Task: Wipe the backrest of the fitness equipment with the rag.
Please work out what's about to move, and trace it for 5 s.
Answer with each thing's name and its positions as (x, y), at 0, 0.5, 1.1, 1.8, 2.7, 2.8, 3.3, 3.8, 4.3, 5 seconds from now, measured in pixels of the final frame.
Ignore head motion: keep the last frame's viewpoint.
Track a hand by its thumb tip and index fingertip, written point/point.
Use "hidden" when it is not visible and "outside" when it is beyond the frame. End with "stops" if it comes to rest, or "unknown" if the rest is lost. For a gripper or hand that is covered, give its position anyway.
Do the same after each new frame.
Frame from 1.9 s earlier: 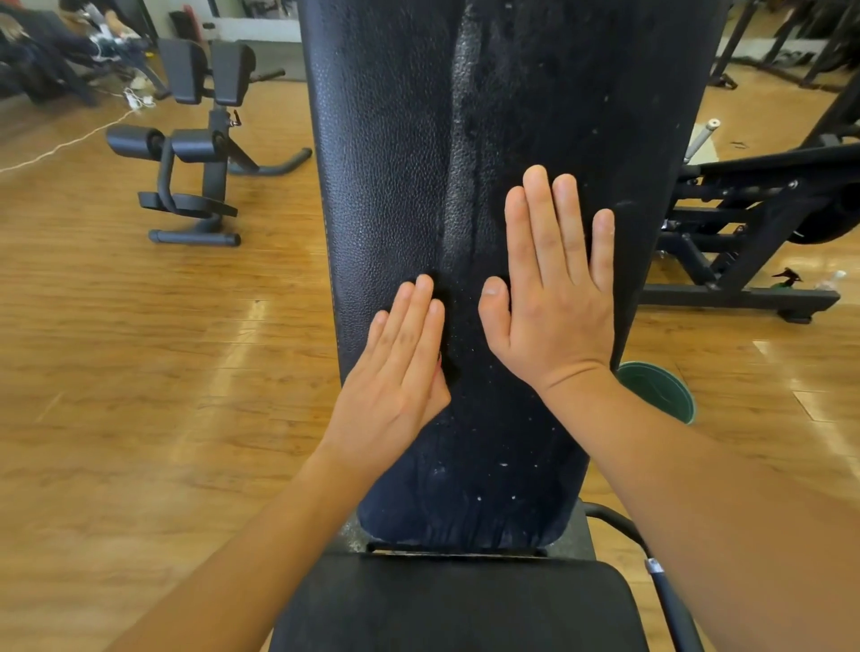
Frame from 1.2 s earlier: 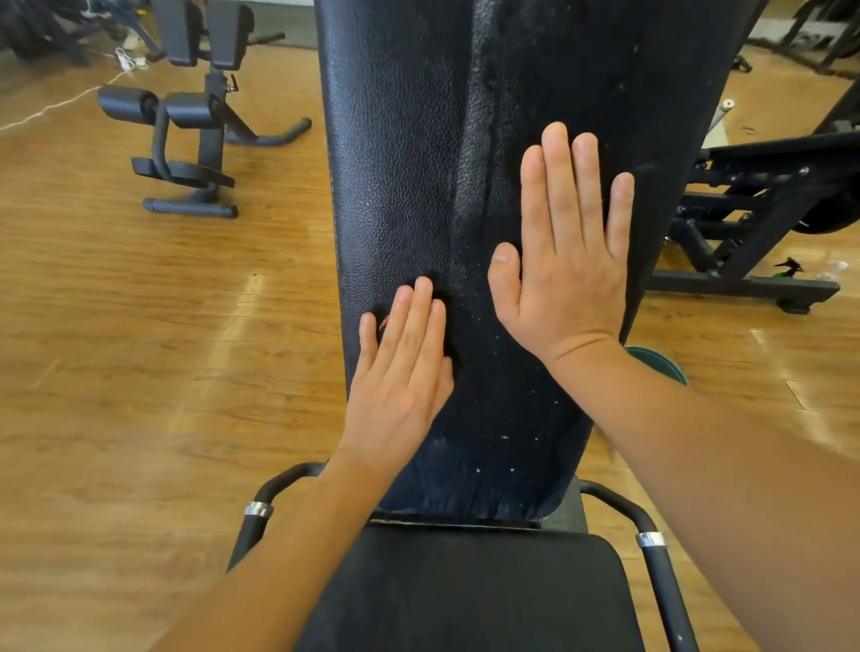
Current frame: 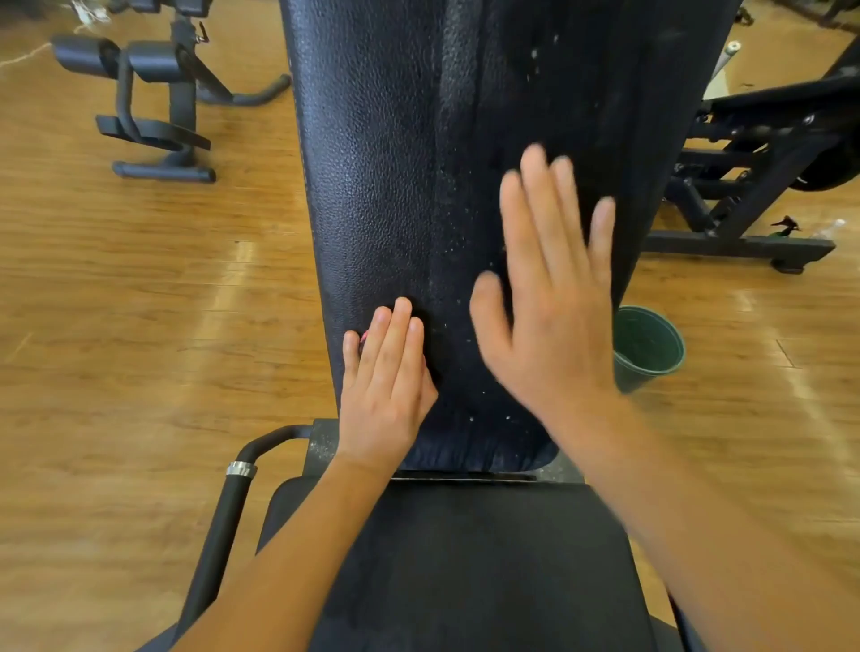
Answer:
small pink and dark rag: (367, 337) (421, 375) (372, 367) (384, 425) (346, 409) (338, 377) outside outside outside outside
left hand: (406, 350)/(401, 310) (407, 366)/(401, 333) (410, 387)/(413, 357) (402, 456)/(426, 424) (364, 444)/(386, 392) (368, 418)/(382, 360) outside outside outside outside
right hand: (500, 276)/(524, 186) (487, 354)/(507, 298) (487, 355)/(507, 300) (488, 352)/(506, 295) (497, 358)/(517, 282) (505, 334)/(527, 251) outside outside outside outside

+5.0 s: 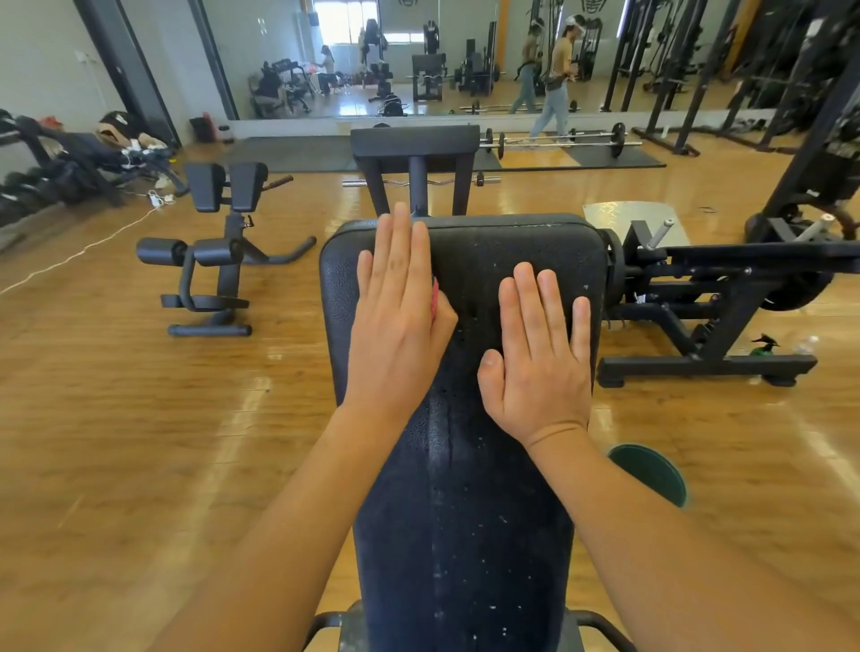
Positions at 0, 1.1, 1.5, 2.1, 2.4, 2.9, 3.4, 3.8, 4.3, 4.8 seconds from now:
small pink and dark rag: (434, 297) (440, 336) (441, 302) (444, 340) hidden hidden hidden hidden hidden hidden
left hand: (425, 284)/(404, 218) (430, 318)/(409, 261) (427, 294)/(410, 234) (431, 334)/(415, 278) (431, 353)/(416, 299) (429, 383)/(416, 333) (429, 399)/(414, 355) (435, 419)/(421, 379) (427, 433)/(415, 394) (434, 460)/(420, 423)

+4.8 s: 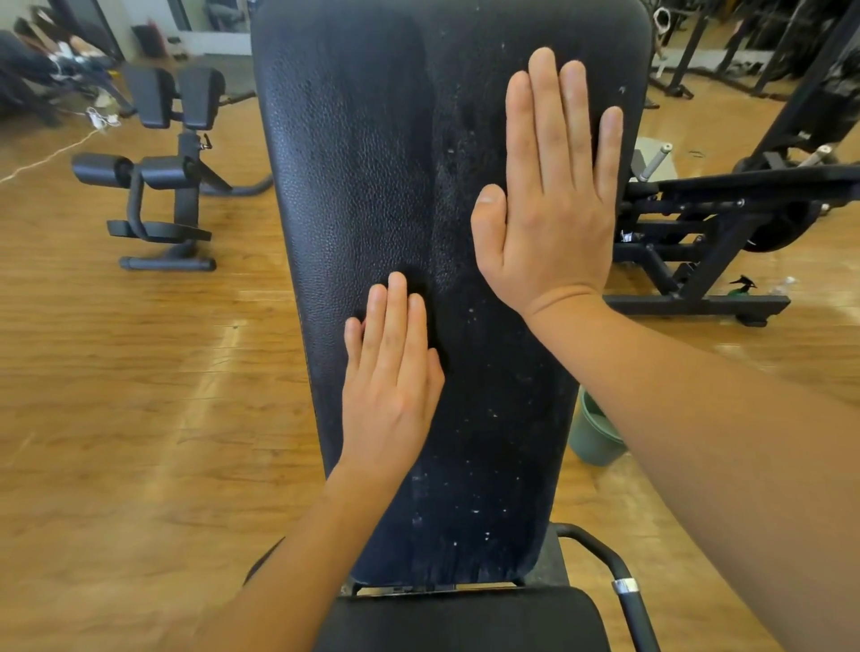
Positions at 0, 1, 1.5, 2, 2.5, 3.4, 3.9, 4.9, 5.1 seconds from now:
small pink and dark rag: hidden hidden hidden hidden (373, 424) (388, 491) (402, 505) (405, 534) (421, 548)
left hand: (413, 342)/(397, 291) (412, 419)/(400, 384) (410, 418)/(398, 384) (404, 419)/(396, 389) (418, 436)/(406, 399) (421, 507)/(432, 484) (419, 529)/(447, 511) (411, 562)/(446, 539) (418, 576)/(454, 556)
right hand: (502, 174)/(538, 72) (501, 179)/(536, 77) (500, 406)/(515, 341) (488, 410)/(512, 359) (488, 408)/(512, 357) (490, 408)/(509, 354) stops

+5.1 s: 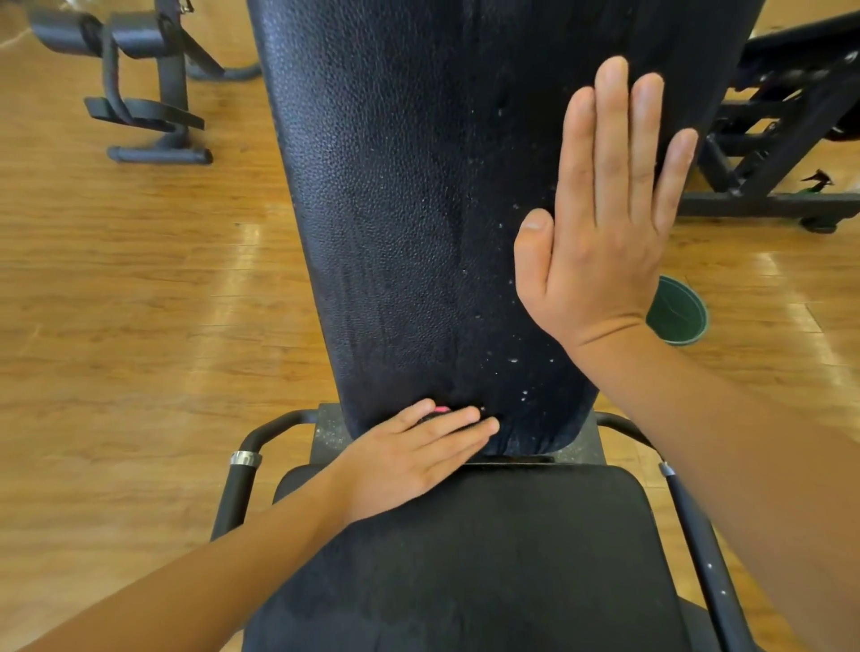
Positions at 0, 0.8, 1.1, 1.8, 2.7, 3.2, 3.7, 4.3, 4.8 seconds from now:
small pink and dark rag: (441, 411) (387, 165) hidden hidden outside hidden hidden hidden hidden
left hand: (436, 441)/(480, 421) (421, 220)/(459, 117) (387, 5)/outside unknown
right hand: (561, 192)/(606, 92) (546, 202)/(599, 81) (550, 198)/(594, 78) outside outside outside outside outside outside

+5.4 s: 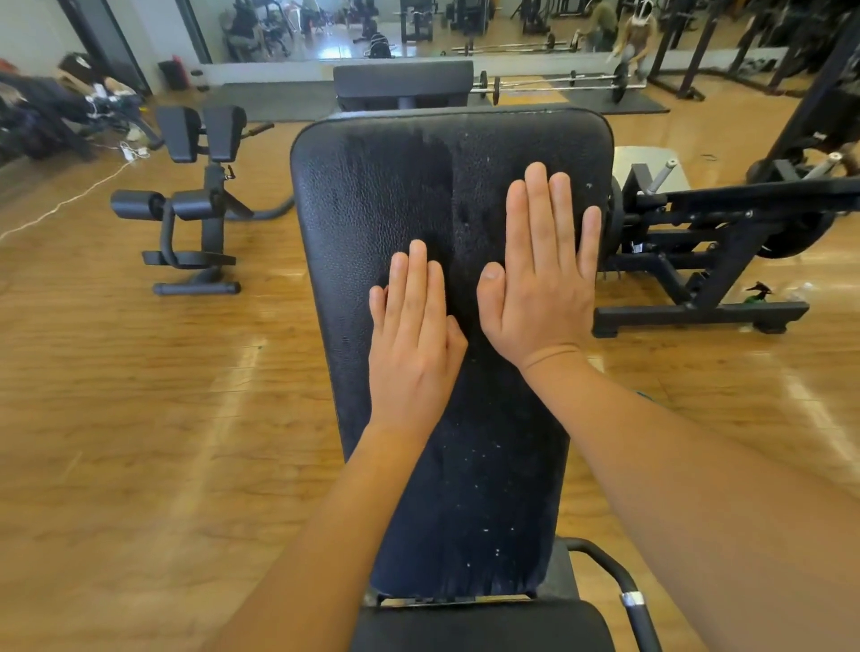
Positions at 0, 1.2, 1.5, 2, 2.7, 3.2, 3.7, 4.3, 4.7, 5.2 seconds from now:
small pink and dark rag: hidden hidden hidden hidden hidden hidden hidden hidden (415, 462) (420, 479)
left hand: (429, 310)/(416, 261) (450, 380)/(440, 337) (445, 382)/(433, 339) (444, 391)/(428, 347) (447, 425)/(436, 390) (447, 428)/(437, 394) (445, 424)/(433, 387) (451, 456)/(442, 419) (453, 475)/(445, 440) (455, 488)/(450, 455)
right hand: (502, 252)/(528, 180) (503, 253)/(530, 180) (503, 254)/(531, 180) (502, 254)/(529, 181) (501, 256)/(529, 182) (522, 435)/(531, 383) (502, 432)/(518, 386) stops

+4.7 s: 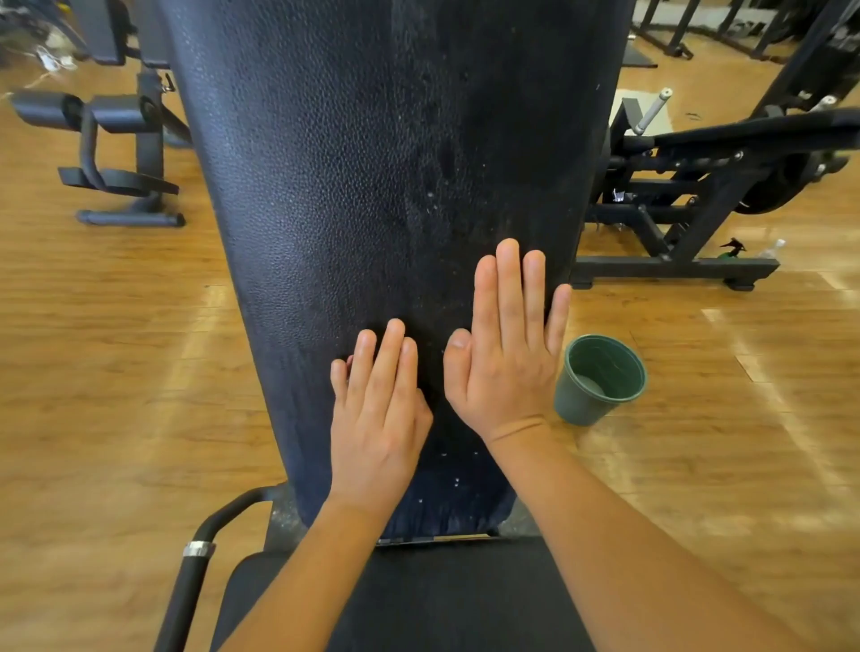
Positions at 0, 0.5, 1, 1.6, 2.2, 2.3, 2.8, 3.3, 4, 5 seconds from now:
small pink and dark rag: (351, 360) (360, 387) (353, 387) (375, 453) (386, 479) (388, 474) (402, 505) (422, 505) (433, 497) (316, 409)
left hand: (402, 379)/(393, 333) (406, 400)/(400, 357) (403, 405)/(396, 364) (420, 460)/(415, 419) (421, 485)/(428, 451) (422, 486)/(430, 449) (413, 534)/(448, 506) (424, 527)/(459, 515) (435, 529)/(468, 516) (378, 409)/(365, 357)

